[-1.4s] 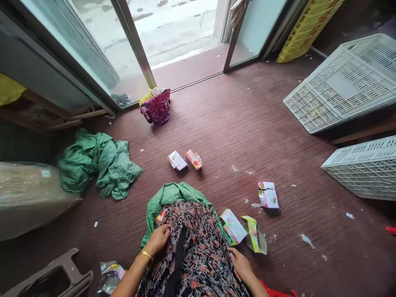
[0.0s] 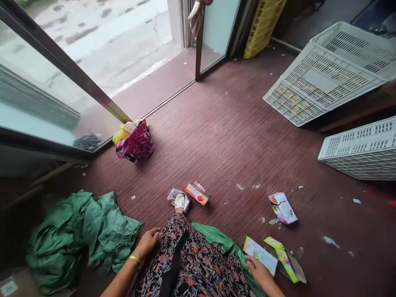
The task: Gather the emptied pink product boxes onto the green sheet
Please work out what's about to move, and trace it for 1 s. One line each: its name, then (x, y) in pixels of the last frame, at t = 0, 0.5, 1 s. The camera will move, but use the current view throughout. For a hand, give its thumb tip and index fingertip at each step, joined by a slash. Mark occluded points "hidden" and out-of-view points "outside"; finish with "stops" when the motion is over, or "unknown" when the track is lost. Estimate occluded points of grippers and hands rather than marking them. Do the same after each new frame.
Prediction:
left hand: (160, 232)/(162, 230) (152, 210)/(154, 211) (168, 190)/(167, 193)
right hand: (243, 257)/(237, 253) (230, 251)/(223, 246) (232, 222)/(227, 219)

